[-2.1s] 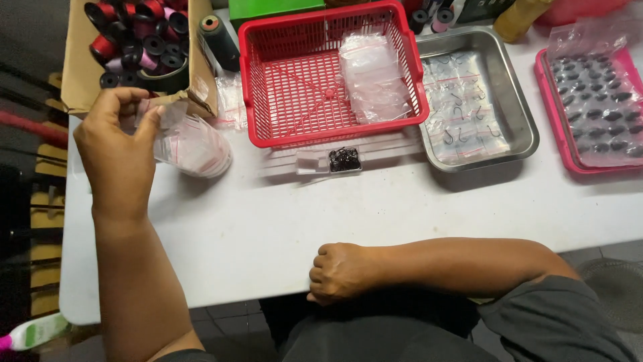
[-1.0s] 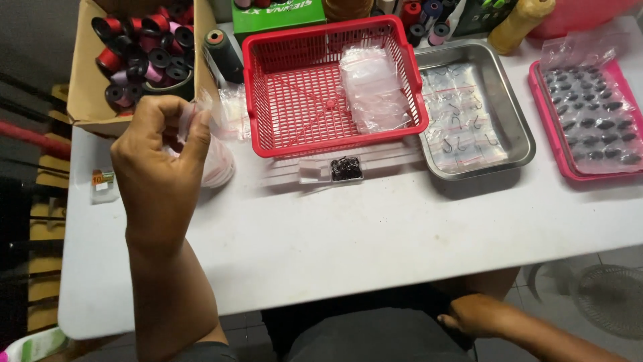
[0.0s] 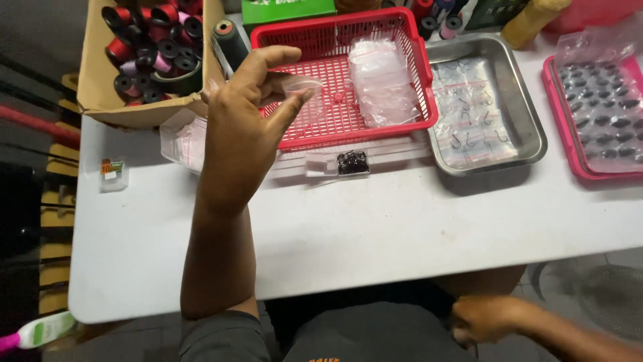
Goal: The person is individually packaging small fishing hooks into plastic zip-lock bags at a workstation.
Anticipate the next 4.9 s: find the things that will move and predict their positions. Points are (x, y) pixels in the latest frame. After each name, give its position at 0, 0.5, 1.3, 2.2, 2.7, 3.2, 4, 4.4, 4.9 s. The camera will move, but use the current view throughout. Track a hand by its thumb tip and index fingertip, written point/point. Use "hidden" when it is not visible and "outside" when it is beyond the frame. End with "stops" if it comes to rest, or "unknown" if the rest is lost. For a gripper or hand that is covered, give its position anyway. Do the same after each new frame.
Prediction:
small clear zip-lock bag: (298, 95) (364, 105) (385, 86) (388, 100) (401, 110) (400, 118) (409, 96) (403, 96) (389, 90)
left hand: (315, 96)/(302, 60) (376, 116)/(382, 69) (388, 111)/(384, 64) (381, 132)/(372, 48) (408, 126)/(406, 87) (400, 130)/(398, 96) (394, 117)/(389, 116) (380, 122)/(375, 127) (407, 112)/(394, 63)
right hand: (459, 341)/(476, 346) (407, 186)/(389, 160) (404, 85)/(409, 87) (413, 100)/(374, 110) (396, 128)/(382, 146) (392, 145)/(379, 153) (420, 120)/(394, 101) (407, 113)/(396, 91) (397, 105)/(382, 111)

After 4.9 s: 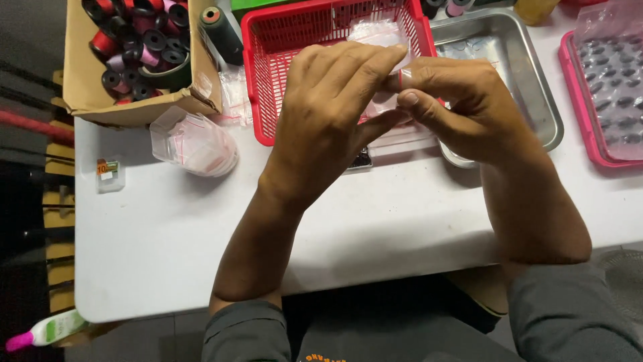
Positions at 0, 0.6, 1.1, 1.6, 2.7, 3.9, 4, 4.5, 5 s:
small clear zip-lock bag: (394, 82) (385, 88) (376, 89) (336, 72) (297, 135) (327, 155) (330, 166) (333, 170) (334, 174)
left hand: (414, 106)/(399, 52) (403, 105)/(394, 56) (391, 95)/(386, 54) (359, 93)/(332, 48) (296, 139)/(300, 125) (340, 162)/(340, 146) (343, 164)/(342, 149) (352, 172)/(343, 162) (355, 175)/(348, 166)
right hand: (403, 99)/(387, 104) (398, 109)/(385, 106) (393, 115)/(391, 105) (435, 99)/(422, 58) (361, 149)/(362, 151) (359, 150)/(356, 147) (358, 149)/(356, 146) (358, 148)/(359, 150) (358, 151)/(360, 153)

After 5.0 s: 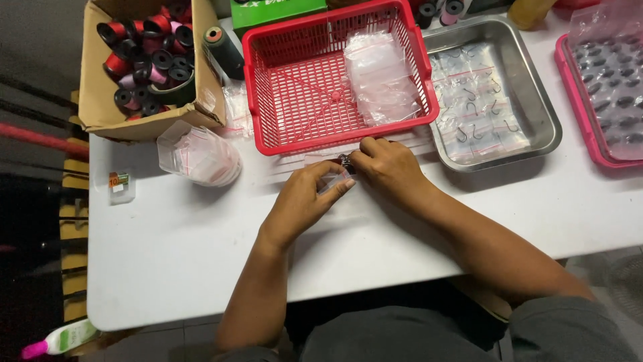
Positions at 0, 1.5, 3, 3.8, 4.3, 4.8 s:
small clear zip-lock bag: (333, 180) (329, 176) (364, 91) (378, 97) stops
black fishing hook: hidden (370, 146) (426, 45) (417, 69) (391, 84) (367, 119)
left hand: (353, 180)/(347, 171) (347, 182)/(344, 158) (350, 59)/(391, 80) (372, 66)/(406, 93) (379, 67)/(403, 102) (382, 77)/(397, 99)
right hand: (358, 157)/(359, 158) (376, 143)/(379, 139) (443, 32)/(431, 43) (423, 56)/(426, 63) (394, 77)/(398, 88) (393, 90)/(400, 91)

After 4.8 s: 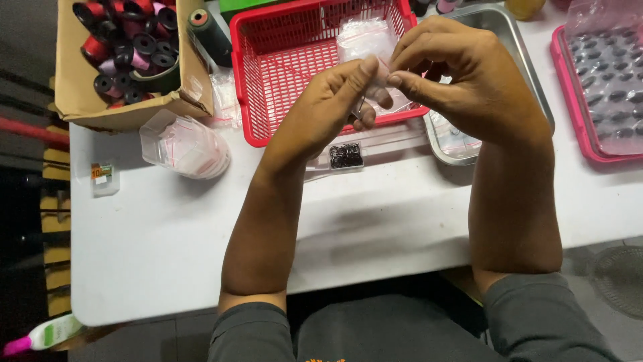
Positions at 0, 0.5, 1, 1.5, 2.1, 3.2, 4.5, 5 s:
small clear zip-lock bag: (369, 88) (382, 51) (386, 41) (388, 44) (387, 47) (385, 45) (309, 45) (312, 116)
black fishing hook: (359, 109) (372, 57) (372, 40) (375, 46) (372, 53) (376, 59) hidden hidden
left hand: (375, 64)/(390, 88) (370, 78)/(364, 75) (360, 59)/(352, 63) (359, 59)/(355, 65) (359, 66)/(358, 77) (372, 73)/(360, 77) (305, 51)/(307, 55) (305, 136)/(309, 134)
right hand: (386, 78)/(394, 78) (410, 61)/(419, 62) (415, 52)/(419, 54) (417, 53)/(419, 58) (411, 57)/(391, 34) (407, 54)/(392, 43) unknown

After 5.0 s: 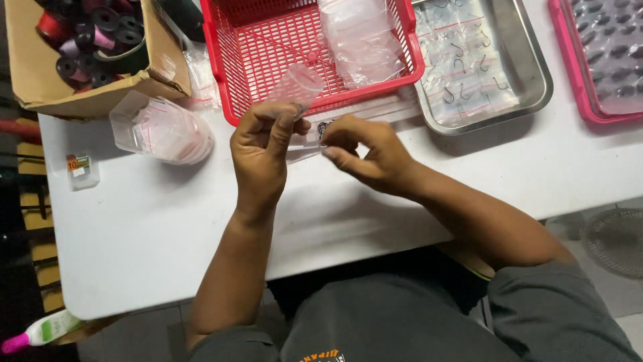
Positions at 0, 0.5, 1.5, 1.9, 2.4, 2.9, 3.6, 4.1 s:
small clear zip-lock bag: (294, 90) (291, 108) (339, 138) (342, 127) (335, 126) (333, 137) stops
left hand: (288, 113)/(293, 111) (288, 128)/(292, 126) (350, 146)/(345, 133) (352, 149)/(351, 140) (341, 143)/(346, 136) (335, 141)/(335, 129) (327, 137)/(325, 132) (325, 138)/(325, 134)
right hand: (326, 147)/(320, 139) (329, 164)/(325, 160) (348, 139)/(349, 137) (356, 127)/(353, 127) (349, 135)/(347, 133) (350, 141)/(350, 144) (344, 143)/(344, 146) (345, 141)/(342, 143)

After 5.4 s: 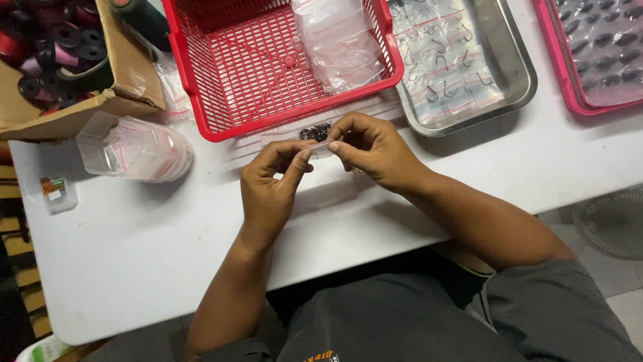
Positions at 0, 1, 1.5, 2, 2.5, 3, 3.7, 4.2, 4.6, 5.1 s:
small clear zip-lock bag: (320, 151) (318, 154) (316, 157) (316, 160) (315, 149) (321, 139) (322, 166) (334, 153) (350, 148) (447, 61)
black fishing hook: hidden hidden hidden hidden hidden hidden (323, 173) (343, 162) (351, 156) hidden
left hand: (312, 149)/(311, 147) (319, 152)/(320, 147) (322, 154)/(320, 153) (316, 157)/(315, 157) (301, 151)/(299, 151) (330, 161)/(322, 156) (320, 157)/(316, 157) (343, 165)/(338, 157) (343, 164)/(342, 161) (344, 168)/(350, 167)
right hand: (331, 144)/(327, 140) (327, 150)/(323, 148) (327, 150)/(323, 151) (328, 153)/(326, 155) (331, 146)/(327, 137) (337, 140)/(323, 143) (328, 154)/(329, 161) (346, 143)/(337, 141) (362, 141)/(351, 136) (463, 50)/(478, 46)

